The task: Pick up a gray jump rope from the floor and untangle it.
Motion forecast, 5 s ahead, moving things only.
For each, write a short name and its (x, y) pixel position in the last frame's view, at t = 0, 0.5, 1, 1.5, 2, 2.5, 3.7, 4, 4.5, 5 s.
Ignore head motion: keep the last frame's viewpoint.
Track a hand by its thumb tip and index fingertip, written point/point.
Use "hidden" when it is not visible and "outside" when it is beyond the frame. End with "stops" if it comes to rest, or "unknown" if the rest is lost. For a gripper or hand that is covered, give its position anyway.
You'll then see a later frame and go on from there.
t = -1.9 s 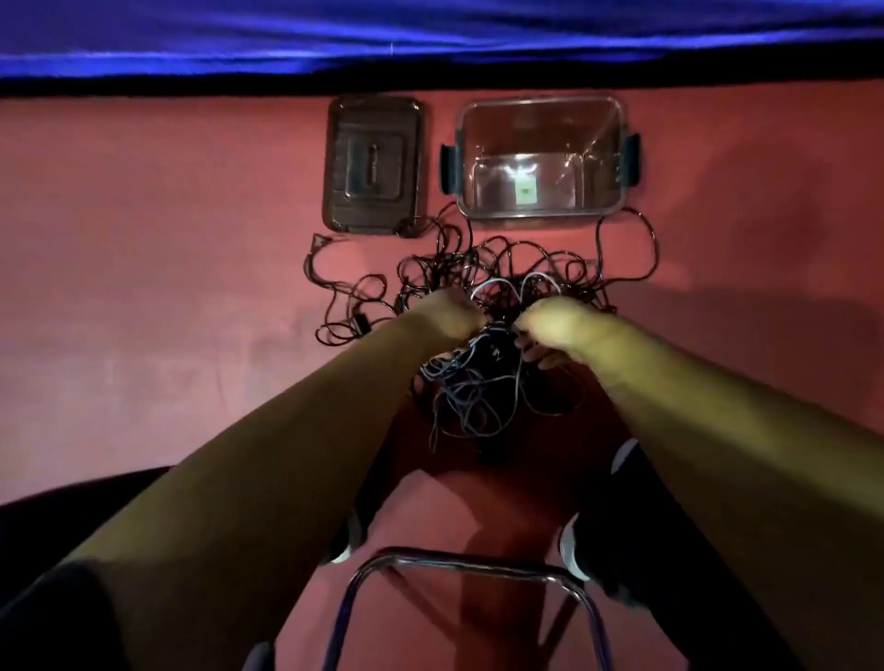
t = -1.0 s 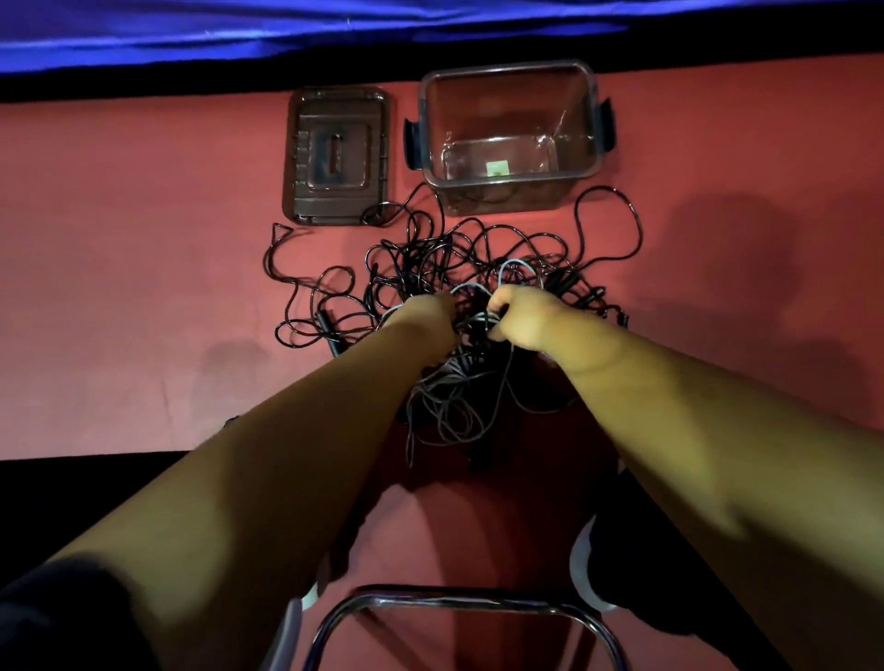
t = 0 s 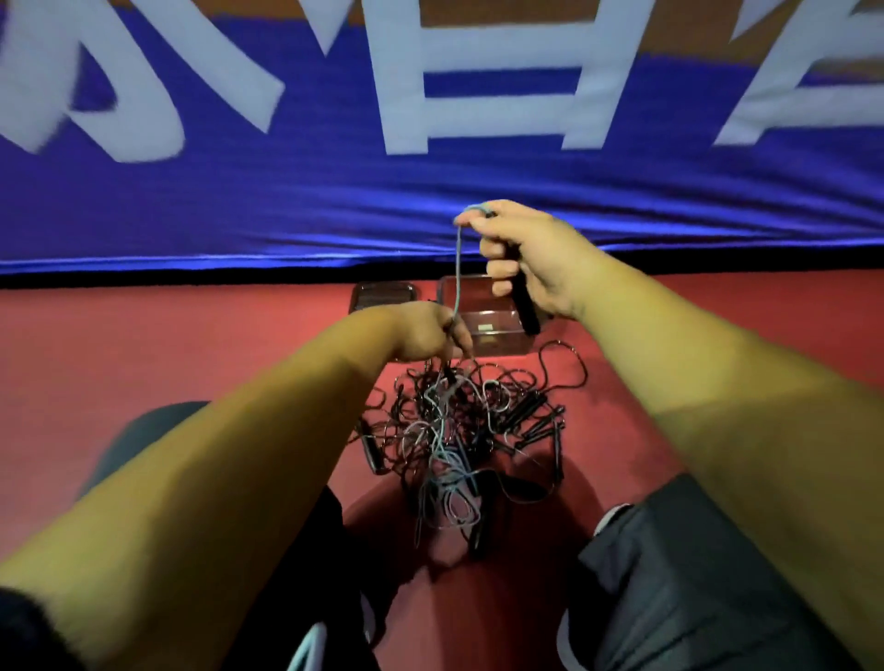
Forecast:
gray jump rope with black handles: (453, 401) (456, 389) (457, 360) (471, 333) (477, 336) (471, 352) (469, 327) (487, 337) (506, 334) (501, 337)
left hand: (455, 356)/(465, 358) (445, 183)/(462, 187) (467, 306)/(479, 300) (425, 147)/(439, 154) (489, 271)/(500, 275) (426, 168)/(433, 168) (436, 216)/(458, 212) (477, 270)/(497, 249) (504, 301)/(504, 268) (506, 244)/(514, 256)
right hand: (474, 227)/(459, 223) (463, 301)/(461, 293) (516, 152)/(508, 160) (455, 252)/(449, 266) (523, 155)/(504, 173) (470, 229)/(452, 256) (478, 211)/(466, 225) (523, 182)/(512, 179) (544, 171)/(538, 165) (537, 224)/(517, 237)

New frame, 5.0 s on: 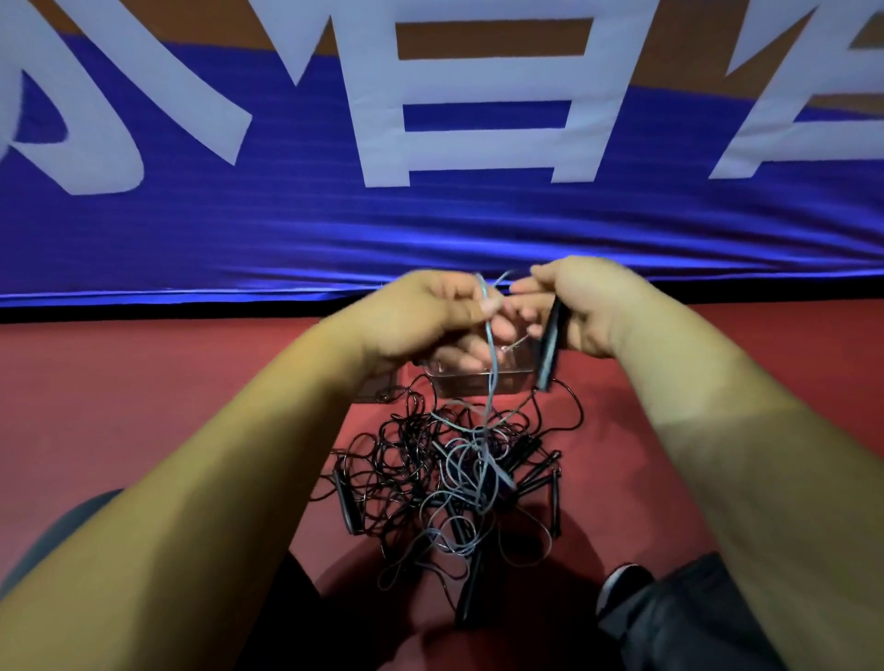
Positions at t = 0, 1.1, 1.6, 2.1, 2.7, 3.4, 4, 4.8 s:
gray jump rope with black handles: (489, 408) (488, 426) (473, 409) (477, 416) (482, 415) (496, 411) (501, 420) (509, 429)
left hand: (493, 307)/(502, 319) (449, 374)/(445, 394) (430, 229)/(448, 245) (475, 346)/(489, 360) (453, 305)/(477, 306) (420, 252)/(436, 267) (514, 368)/(515, 370) (493, 332)/(489, 357)
right hand: (527, 278)/(506, 291) (607, 217)/(598, 201) (482, 321)/(465, 342) (556, 244)/(530, 242) (505, 262)/(493, 268) (479, 353)/(463, 363) (536, 278)/(521, 273) (493, 393)/(464, 388)

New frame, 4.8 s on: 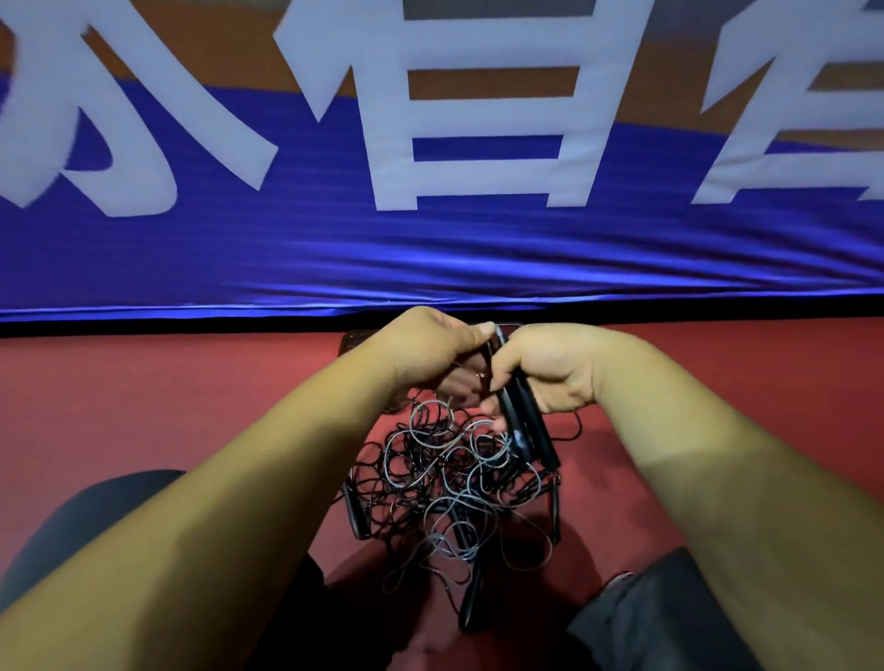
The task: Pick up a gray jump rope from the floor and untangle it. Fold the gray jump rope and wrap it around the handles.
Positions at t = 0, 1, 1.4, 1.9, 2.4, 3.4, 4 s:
gray jump rope with black handles: (508, 422) (421, 457) (419, 436) (409, 409) (407, 377) (425, 352) (451, 320)
left hand: (493, 334)/(490, 356) (361, 331)/(365, 329) (372, 293)/(373, 309) (382, 261)/(391, 276) (393, 250)/(378, 279) (404, 259)/(411, 250) (420, 336)/(429, 334)
right hand: (493, 389)/(467, 385) (416, 403)/(429, 383) (438, 339)/(429, 338) (429, 317)/(442, 328) (422, 317)/(435, 330) (401, 306)/(410, 297) (438, 257)/(442, 278)

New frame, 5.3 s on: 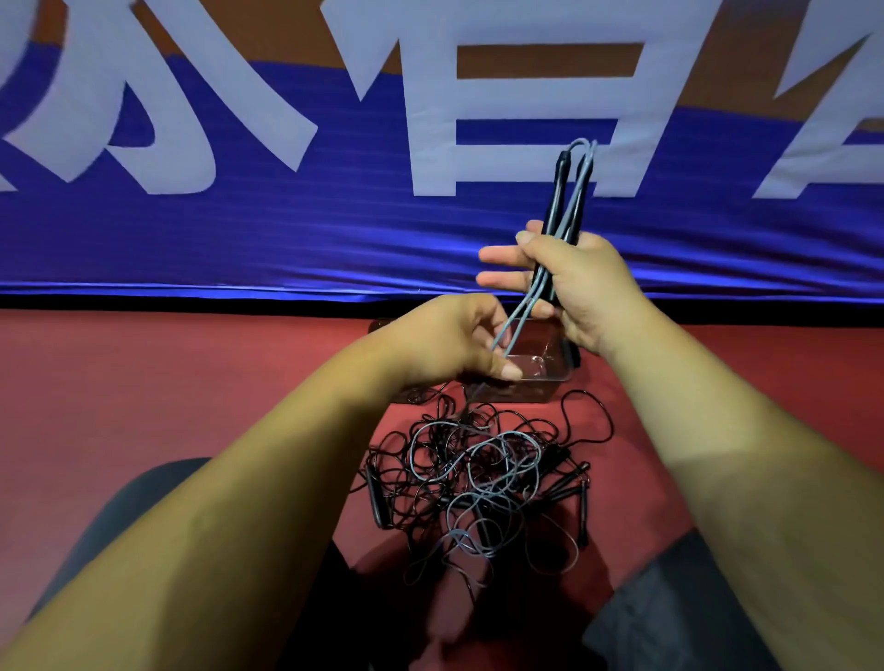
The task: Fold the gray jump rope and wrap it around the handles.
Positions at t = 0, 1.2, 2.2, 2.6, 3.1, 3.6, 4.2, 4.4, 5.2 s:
gray jump rope with black handles: (525, 307) (521, 322) (497, 307) (501, 314) (504, 316) (462, 395) (499, 303) (502, 302) (522, 293)
left hand: (512, 377)/(498, 347) (468, 286)/(467, 293) (507, 257)/(493, 278) (509, 248)/(471, 291) (439, 346)/(432, 349) (456, 358)/(468, 345) (470, 354)/(478, 353) (458, 366)/(489, 356) (506, 308)/(487, 340)
right hand: (522, 237)/(526, 237) (494, 298)/(495, 264) (466, 318)/(470, 322) (470, 328)/(490, 351) (479, 329)/(484, 368) (481, 445)/(488, 441) (506, 326)/(514, 328) (502, 306)/(517, 303) (508, 305)/(519, 301)

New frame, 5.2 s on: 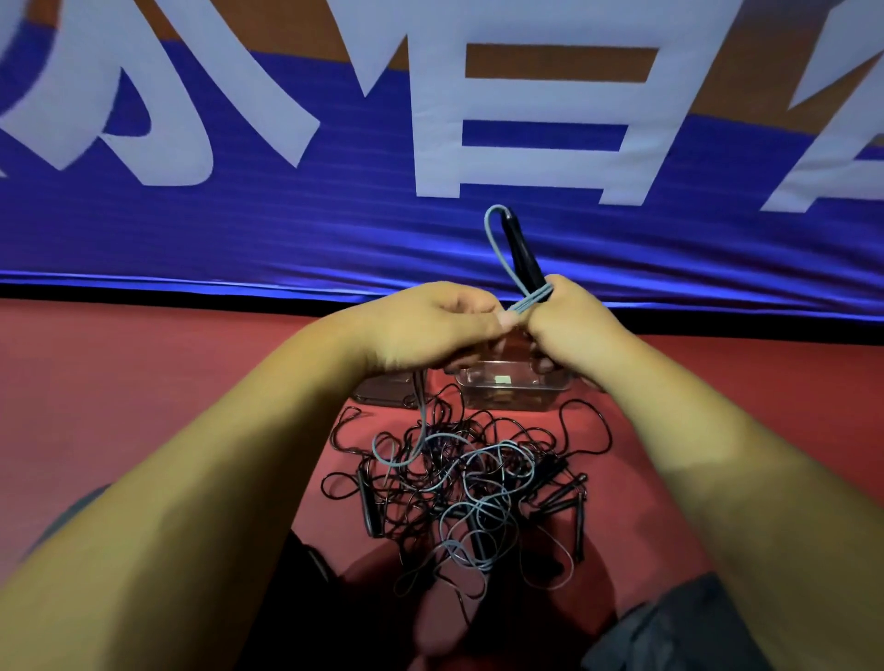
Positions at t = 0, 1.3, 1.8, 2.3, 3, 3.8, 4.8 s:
gray jump rope with black handles: (528, 302) (510, 337) (504, 340) (506, 337) (529, 303) (498, 347) (514, 328)
left hand: (512, 318)/(491, 351) (483, 323)/(491, 291) (470, 318)/(471, 311) (470, 315)/(470, 305) (492, 388)/(501, 380) (445, 338)/(448, 343) (482, 348)/(478, 342)
right hand: (512, 313)/(524, 309) (496, 373)/(506, 359) (482, 371)/(500, 350) (488, 361)/(496, 356) (504, 326)/(503, 320) (495, 398)/(510, 382) (519, 346)/(529, 352)

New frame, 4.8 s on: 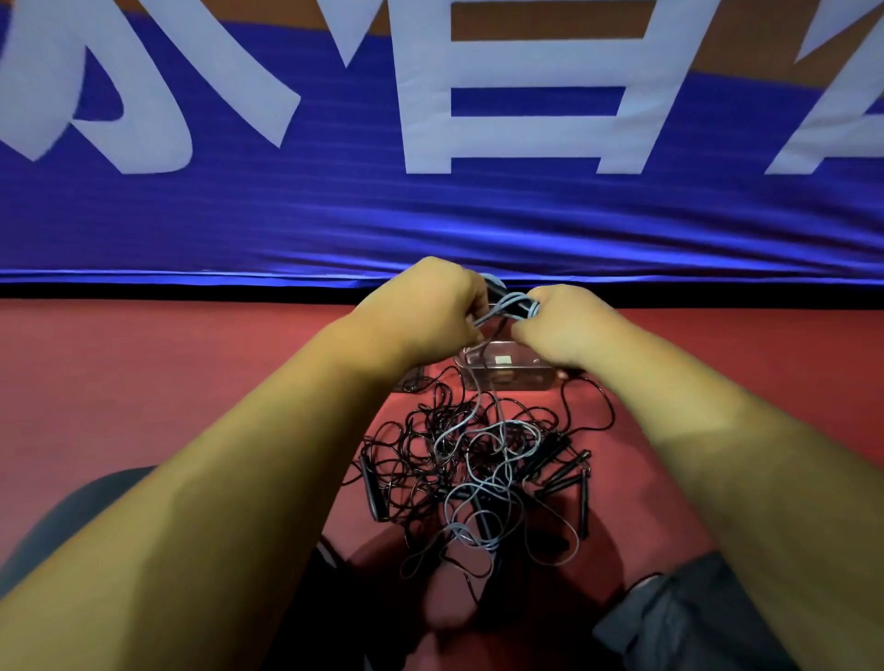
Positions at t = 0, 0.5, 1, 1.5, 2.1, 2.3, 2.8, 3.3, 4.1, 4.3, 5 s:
gray jump rope with black handles: (511, 306) (496, 318) (519, 291) (538, 250) (515, 276) (511, 281) (482, 352) (493, 320) (515, 273) (514, 283) (482, 376)
left hand: (478, 327)/(473, 322) (427, 322)/(434, 323) (474, 361)/(474, 347) (506, 270)/(499, 288) (469, 340)/(480, 346) (465, 347)/(477, 348) (452, 318)/(473, 312) (482, 314)/(508, 303) (487, 340)/(483, 325) (484, 341)/(480, 340) (468, 338)/(482, 329)
right hand: (516, 325)/(527, 330) (496, 341)/(499, 334) (526, 314)/(532, 317) (518, 277)/(524, 272) (498, 262)/(518, 283) (505, 281)/(515, 291) (501, 383)/(472, 390) (504, 344)/(512, 371) (514, 277)/(521, 287) (509, 263)/(520, 284) (495, 394)/(500, 392)

